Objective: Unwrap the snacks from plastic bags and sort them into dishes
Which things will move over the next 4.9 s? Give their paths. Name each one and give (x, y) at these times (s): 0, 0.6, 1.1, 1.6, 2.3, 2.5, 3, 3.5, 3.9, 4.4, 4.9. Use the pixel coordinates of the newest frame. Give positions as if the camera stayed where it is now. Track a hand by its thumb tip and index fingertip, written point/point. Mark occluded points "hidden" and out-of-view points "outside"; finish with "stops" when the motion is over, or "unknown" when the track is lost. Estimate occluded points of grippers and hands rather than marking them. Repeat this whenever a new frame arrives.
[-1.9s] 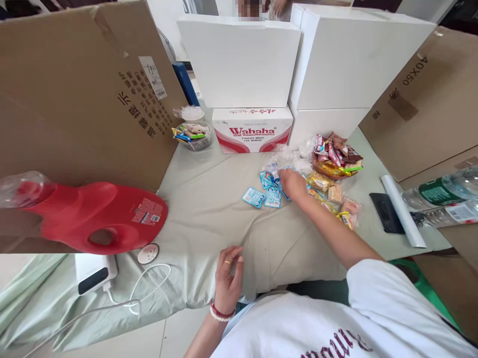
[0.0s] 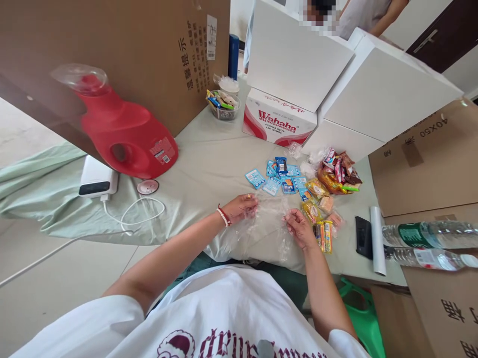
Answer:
clear plastic wrap sheet: (263, 229) (254, 221) (260, 223) (256, 226) stops
dark blue snack packet: (281, 165) (281, 165) (281, 165) (281, 165) (254, 212) (255, 212) (257, 215) (257, 215) (257, 215) (257, 215) (251, 216)
light blue snack packet: (294, 171) (294, 171) (294, 171) (294, 171) (294, 171) (294, 171) (294, 171) (291, 170) (265, 208) (258, 215) (257, 214)
left hand: (263, 203)/(255, 205) (225, 186)/(222, 190) (242, 218)/(246, 203) (242, 220)/(246, 206) (243, 221)/(243, 199) (238, 216)/(242, 199) stops
right hand: (286, 217)/(289, 215) (284, 213)/(289, 211) (292, 219)/(292, 221) (285, 164)/(290, 167) (254, 222)/(252, 206) (254, 222)/(252, 207) (296, 177)/(291, 174) (293, 171)/(292, 165) (264, 202)/(259, 200) (257, 225)/(257, 206) (256, 223)/(252, 201)

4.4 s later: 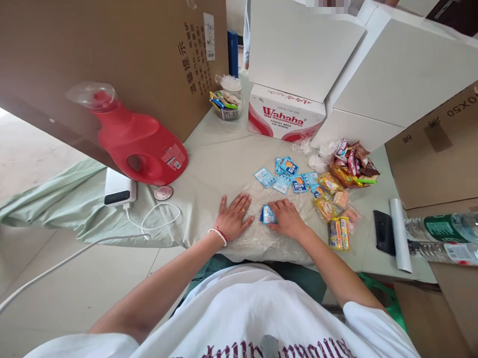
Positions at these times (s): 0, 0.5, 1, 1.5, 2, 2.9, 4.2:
clear plastic wrap sheet: (267, 229) (267, 229) (267, 229) (267, 229) (267, 229) (265, 224) (269, 209)
dark blue snack packet: (264, 216) (263, 215) (274, 211) (261, 214) (259, 216) (265, 213) (265, 213)
light blue snack packet: (270, 214) (269, 213) (278, 207) (265, 211) (262, 213) (269, 212) (269, 212)
right hand: (270, 224)/(268, 205) (268, 223)/(263, 201) (279, 217)/(272, 195) (261, 222)/(261, 198) (258, 224)/(254, 214) (290, 249)/(284, 247) (296, 208)/(294, 211)

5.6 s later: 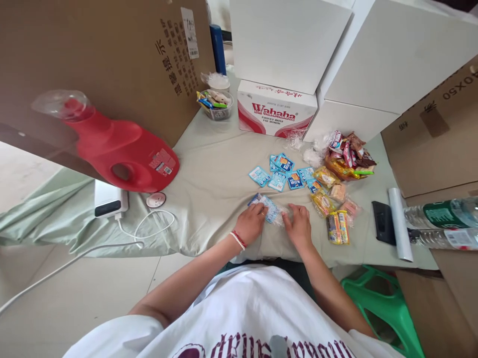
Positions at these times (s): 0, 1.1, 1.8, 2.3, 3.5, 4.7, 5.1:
clear plastic wrap sheet: (269, 210) (277, 194) (313, 225) stops
dark blue snack packet: (261, 206) (277, 194) (313, 225) stops
clear plastic wrap sheet: (294, 139) (294, 139) (294, 139) (286, 137) (261, 231) (267, 231) (272, 227)
left hand: (263, 216)/(269, 210) (236, 233)/(244, 229) (245, 225)/(253, 214) (244, 226)/(249, 217) (238, 207)/(237, 215) (255, 225)/(255, 209) (256, 218)/(257, 200)
right hand: (284, 213)/(285, 207) (281, 199)/(278, 189) (322, 203)/(318, 200) (284, 142)/(286, 140) (298, 215)/(295, 217) (299, 221)/(296, 221) (314, 222)/(308, 219)

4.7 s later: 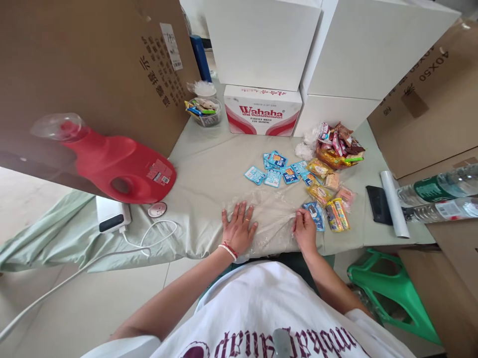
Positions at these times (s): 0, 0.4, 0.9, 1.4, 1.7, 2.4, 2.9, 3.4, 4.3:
blue cracker packet: (290, 175) (290, 175) (290, 175) (290, 175) (291, 175) (282, 165) (277, 161) (282, 154) (263, 203)
blue cracker packet: (278, 159) (278, 159) (278, 159) (278, 159) (278, 159) (278, 159) (275, 162) (281, 155) (264, 205)
left hand: (256, 221)/(254, 206) (256, 215)/(256, 197) (266, 218)/(264, 203) (259, 227)/(256, 207) stops
right hand: (297, 212)/(295, 212) (311, 210)/(306, 208) (302, 225)/(300, 224) (298, 173)/(301, 175) (286, 177)/(295, 172) (283, 169)/(286, 161) (281, 162)/(273, 159) (285, 159)/(282, 145) (267, 207)/(266, 205)

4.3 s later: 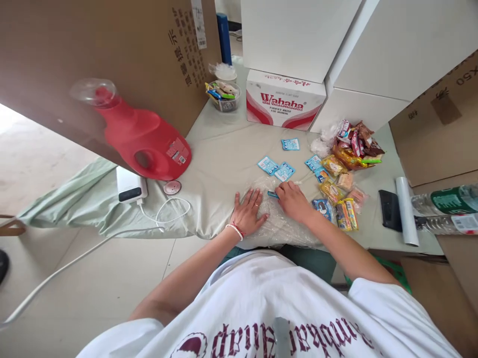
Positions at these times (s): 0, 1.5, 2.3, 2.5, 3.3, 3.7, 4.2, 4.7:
clear plastic wrap sheet: (278, 217) (271, 203) (278, 204) (280, 205) (274, 208) (286, 208) (284, 209) (270, 203)
blue cracker packet: (274, 194) (276, 205) (280, 207) (283, 209) (277, 209) (277, 203) (277, 206) (269, 204)
blue cracker packet: (274, 196) (276, 207) (280, 209) (283, 210) (276, 210) (277, 204) (277, 207) (269, 204)
left hand: (267, 214)/(263, 193) (247, 191)/(244, 192) (272, 208)/(278, 201) (276, 203)/(280, 197) (256, 199)/(249, 193) (280, 218)/(288, 210) (277, 222)/(288, 214) (254, 229)/(267, 222)
right hand: (278, 198)/(276, 197) (296, 204)/(293, 201) (275, 188)/(274, 189) (276, 187)/(275, 189) (272, 221)/(268, 216) (275, 232)/(270, 223) (298, 214)/(298, 215) (260, 211)/(265, 205)

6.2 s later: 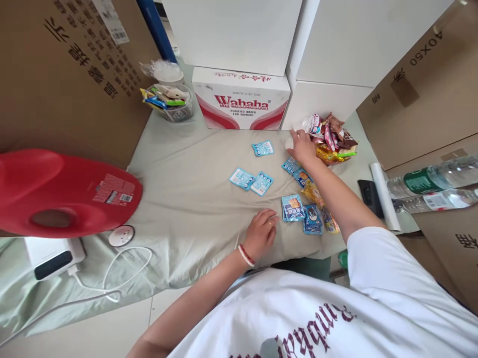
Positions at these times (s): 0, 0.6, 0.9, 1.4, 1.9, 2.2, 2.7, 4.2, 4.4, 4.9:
crumpled clear plastic wrap: (291, 142) (264, 206) (266, 217) (247, 209) (241, 225) (265, 221) (265, 218) (247, 226) (256, 235) (246, 239)
crumpled clear plastic wrap: hidden hidden hidden (318, 198) (291, 135) (280, 138) stops
left hand: (273, 226)/(283, 218) (245, 191)/(272, 205) (265, 213)/(262, 207) (247, 210)/(243, 212) (246, 233)/(230, 214) (261, 235)/(254, 218) (271, 229)/(257, 212) (239, 236)/(234, 230) (227, 242)/(223, 241) (206, 252)/(212, 244)
right hand: (290, 147)/(291, 136) (282, 198)/(284, 202) (302, 210)/(302, 213) (357, 196)/(353, 196) (287, 165)/(288, 148) (274, 224)/(274, 217) (280, 217)/(282, 213) (248, 217)/(254, 216) (260, 212)/(266, 210) (251, 199)/(256, 202)

